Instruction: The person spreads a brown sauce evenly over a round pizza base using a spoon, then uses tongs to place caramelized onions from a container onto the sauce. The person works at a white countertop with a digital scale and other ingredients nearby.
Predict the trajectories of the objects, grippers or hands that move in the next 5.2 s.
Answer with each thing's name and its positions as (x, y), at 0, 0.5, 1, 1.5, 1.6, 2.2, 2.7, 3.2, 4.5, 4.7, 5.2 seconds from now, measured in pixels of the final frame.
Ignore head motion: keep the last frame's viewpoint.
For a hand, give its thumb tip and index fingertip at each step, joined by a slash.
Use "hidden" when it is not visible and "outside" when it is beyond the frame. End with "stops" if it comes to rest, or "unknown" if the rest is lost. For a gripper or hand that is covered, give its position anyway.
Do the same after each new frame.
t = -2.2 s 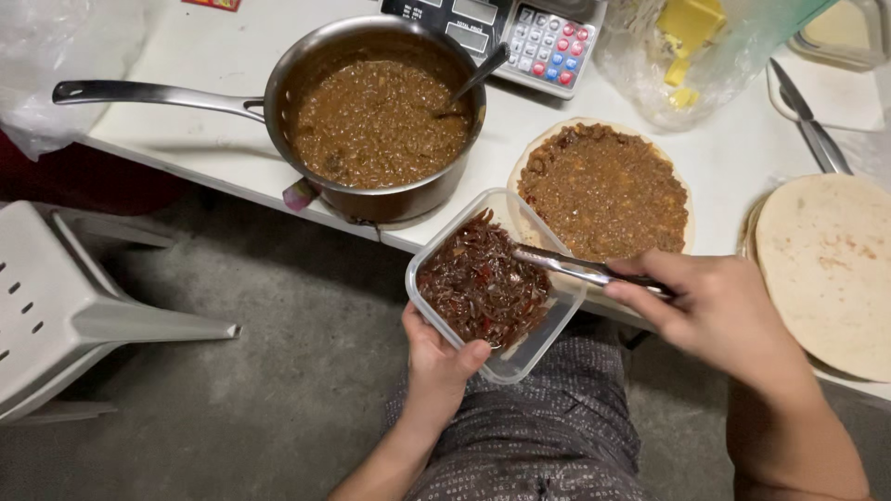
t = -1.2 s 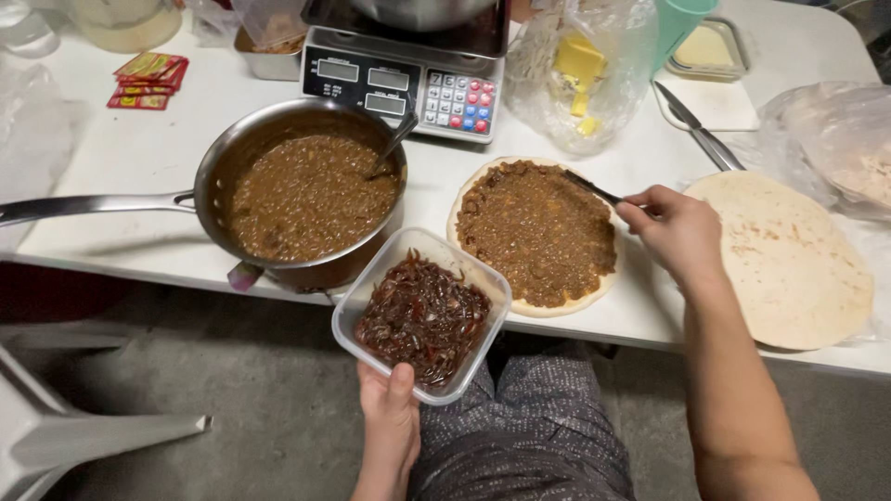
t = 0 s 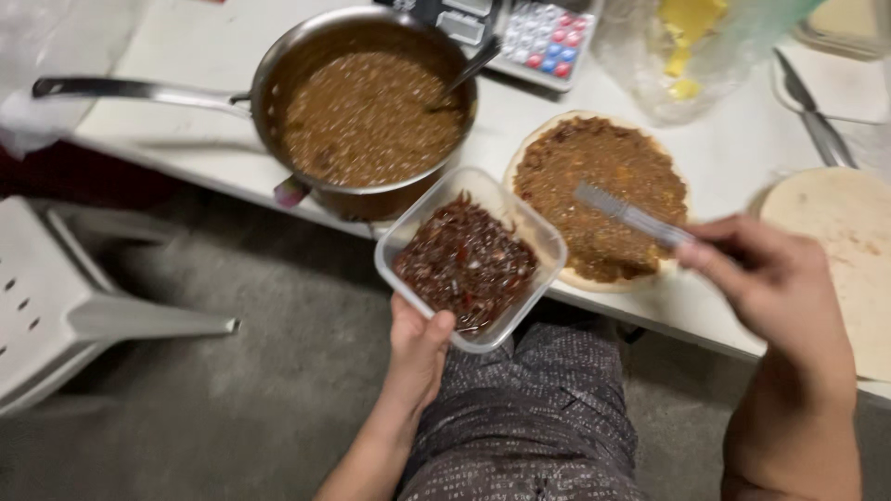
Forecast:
clear plastic container of caramelized onions: (469, 260) (486, 266) (460, 264) (454, 265) (454, 266) (455, 265) (462, 263) (489, 266) (454, 261) stops
metal serving tongs: (647, 224) (562, 264) (693, 200) (682, 179) (689, 178) (696, 176) (707, 169) (583, 265) (631, 275) (647, 275) (625, 273)
left hand: (445, 312)/(425, 271) (489, 337)/(428, 271) (451, 325)/(416, 277) (444, 325)/(415, 274) (443, 328)/(416, 274) (445, 327)/(416, 274) (454, 324)/(422, 275) (495, 343)/(427, 270) (446, 334)/(410, 270) (446, 332)/(412, 269) (453, 330)/(416, 273)
right hand: (677, 258)/(677, 234) (578, 281)/(595, 270) (721, 224)/(728, 213) (688, 193)/(705, 191) (695, 194)/(711, 191) (706, 195)/(723, 192) (711, 184)/(728, 181) (609, 288)/(620, 268) (648, 290)/(660, 287) (665, 292)/(670, 280) (646, 288)/(656, 277)

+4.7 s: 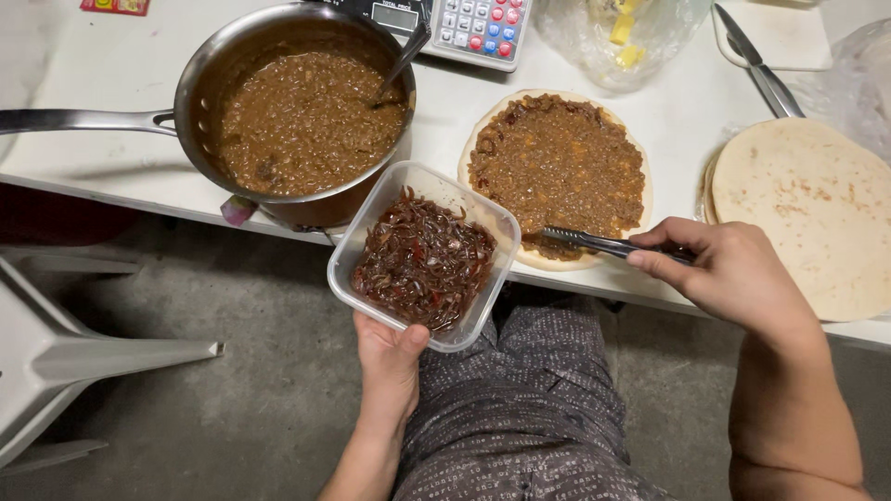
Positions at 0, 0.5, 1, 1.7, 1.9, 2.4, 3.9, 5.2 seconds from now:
clear plastic container of caramelized onions: (425, 256) (426, 256) (448, 259) (439, 257) (436, 257) (433, 257) (439, 257) (455, 256)
metal serving tongs: (615, 246) (594, 246) (558, 251) (632, 246) (629, 263) (635, 260) (646, 243) (555, 267)
left hand: (421, 330)/(383, 269) (428, 326)/(387, 274) (471, 343)/(392, 280) (454, 338)/(387, 283) (449, 338)/(384, 281) (447, 337)/(382, 280) (454, 336)/(385, 280) (473, 340)/(394, 277)
right hand: (635, 261)/(639, 248) (615, 259)/(625, 247) (582, 272)/(588, 254) (660, 267)/(665, 245) (654, 281)/(660, 267) (657, 281)/(667, 265) (684, 269)/(682, 250) (579, 289)/(591, 269)

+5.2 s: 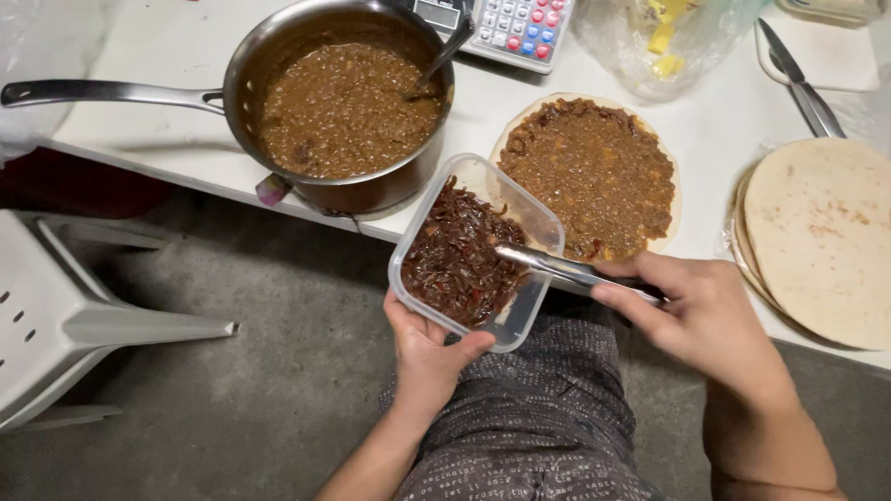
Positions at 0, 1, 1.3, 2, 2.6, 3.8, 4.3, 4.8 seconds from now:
clear plastic container of caramelized onions: (475, 253) (459, 254) (452, 254) (461, 253) (476, 253) (467, 255) (464, 253) (485, 260)
metal serving tongs: (575, 271) (695, 274) (670, 283) (688, 264) (536, 256) (554, 247) (569, 262) (545, 246)
left hand: (488, 337)/(413, 269) (471, 336)/(405, 276) (462, 337)/(400, 275) (473, 334)/(406, 274) (492, 338)/(413, 269) (481, 339)/(412, 277) (471, 329)/(414, 270) (499, 349)/(419, 275)
right hand: (598, 294)/(611, 277) (729, 298)/(730, 281) (693, 303)/(701, 289) (712, 291)/(723, 274) (558, 272)/(564, 256) (574, 270)/(584, 254) (586, 304)/(603, 275) (563, 267)/(582, 260)

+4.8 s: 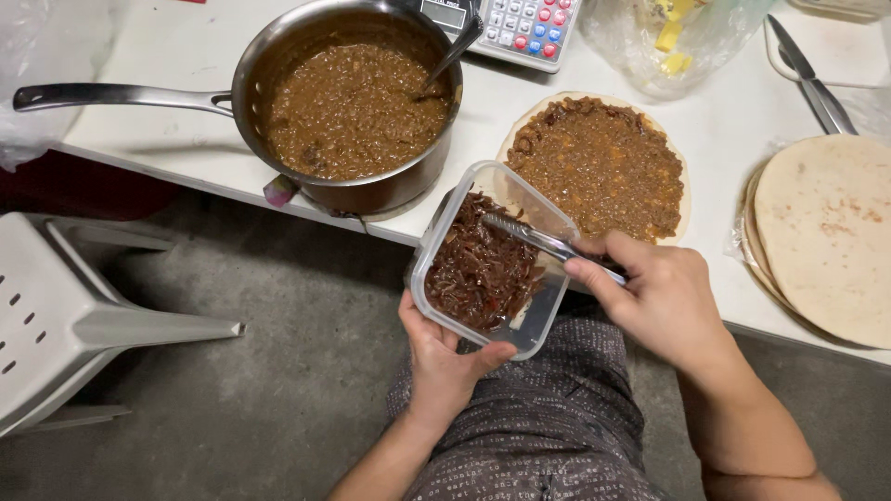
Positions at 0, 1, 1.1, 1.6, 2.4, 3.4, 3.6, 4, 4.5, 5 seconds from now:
clear plastic container of caramelized onions: (493, 260) (468, 259) (465, 258) (445, 259) (438, 257) (440, 254) (442, 255) (470, 254) (489, 256) (477, 256)
metal serving tongs: (553, 246) (686, 250) (689, 259) (674, 269) (663, 264) (662, 269) (677, 270) (683, 271) (563, 243) (647, 251)
left hand: (507, 349)/(426, 275) (484, 343)/(410, 274) (478, 342)/(405, 275) (455, 340)/(391, 278) (447, 340)/(388, 276) (448, 334)/(392, 273) (451, 336)/(394, 276) (484, 341)/(411, 272) (506, 344)/(421, 271) (495, 342)/(417, 273)
right hand: (571, 267)/(590, 260) (715, 277)/(718, 265) (717, 286)/(717, 274) (695, 292)/(702, 282) (679, 289)/(687, 278) (676, 293)/(686, 286) (692, 294)/(701, 283) (706, 294)/(709, 278) (575, 261)/(589, 247) (678, 281)/(683, 263)

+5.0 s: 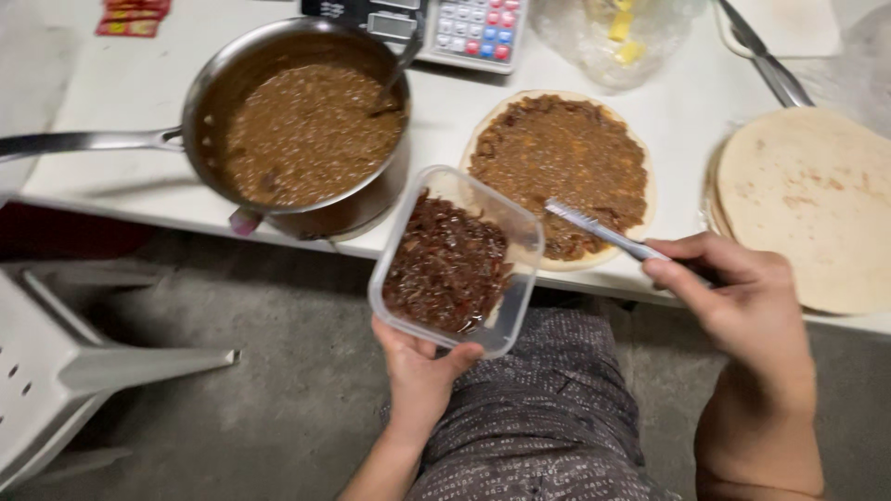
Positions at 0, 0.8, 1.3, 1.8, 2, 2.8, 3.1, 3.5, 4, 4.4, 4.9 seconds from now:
clear plastic container of caramelized onions: (455, 262) (424, 265) (423, 264) (421, 264) (421, 264) (454, 259) (464, 260) (461, 258) (436, 263) (433, 263) (453, 261)
metal serving tongs: (621, 241) (687, 244) (684, 246) (672, 241) (671, 241) (649, 249) (564, 248) (575, 242) (684, 222) (686, 221) (649, 236)
left hand: (481, 346)/(398, 285) (443, 348)/(374, 294) (441, 348)/(373, 294) (438, 347)/(376, 296) (438, 348)/(376, 295) (476, 344)/(398, 286) (490, 347)/(402, 284) (487, 343)/(404, 285) (457, 348)/(379, 290) (454, 346)/(379, 288) (476, 346)/(398, 285)
right hand: (654, 267)/(657, 249) (701, 265)/(711, 256) (694, 271)/(715, 258) (679, 264)/(698, 253) (678, 260)/(695, 250) (678, 276)/(678, 254) (581, 271)/(593, 251) (600, 262)/(604, 243) (697, 246)/(706, 238) (694, 241)/(710, 235) (675, 262)/(676, 243)

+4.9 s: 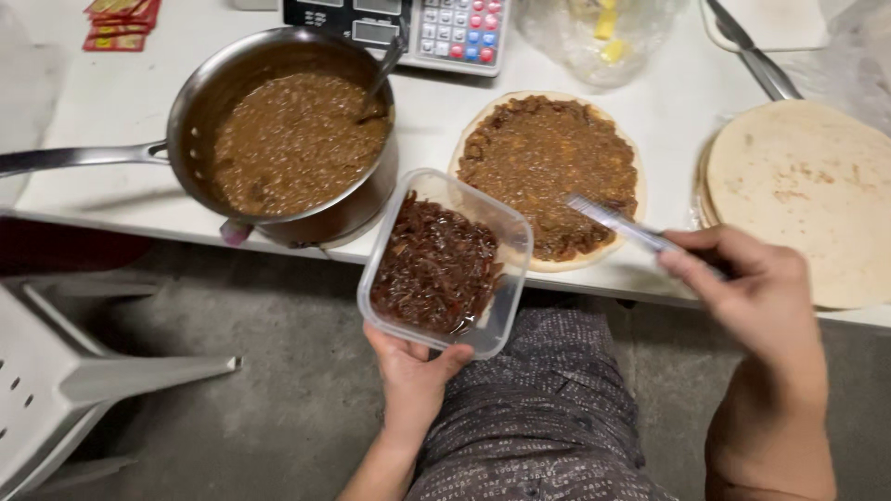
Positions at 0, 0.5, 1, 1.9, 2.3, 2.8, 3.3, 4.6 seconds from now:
clear plastic container of caramelized onions: (445, 264) (455, 261) (440, 265) (423, 267) (424, 266) (428, 265) (428, 264) (453, 260)
metal serving tongs: (640, 234) (528, 240) (676, 208) (668, 212) (663, 219) (666, 215) (665, 232) (619, 229)
left hand: (471, 348)/(391, 289) (481, 345)/(396, 286) (465, 349)/(384, 293) (446, 351)/(368, 296) (446, 348)/(369, 294) (449, 347)/(374, 292) (449, 346)/(374, 292) (479, 343)/(397, 286)
right hand: (666, 259)/(667, 240) (543, 253)/(554, 248) (700, 231)/(708, 221) (677, 231)/(691, 223) (672, 241)/(689, 235) (672, 235)/(689, 227) (677, 253)/(687, 245) (649, 253)/(652, 235)

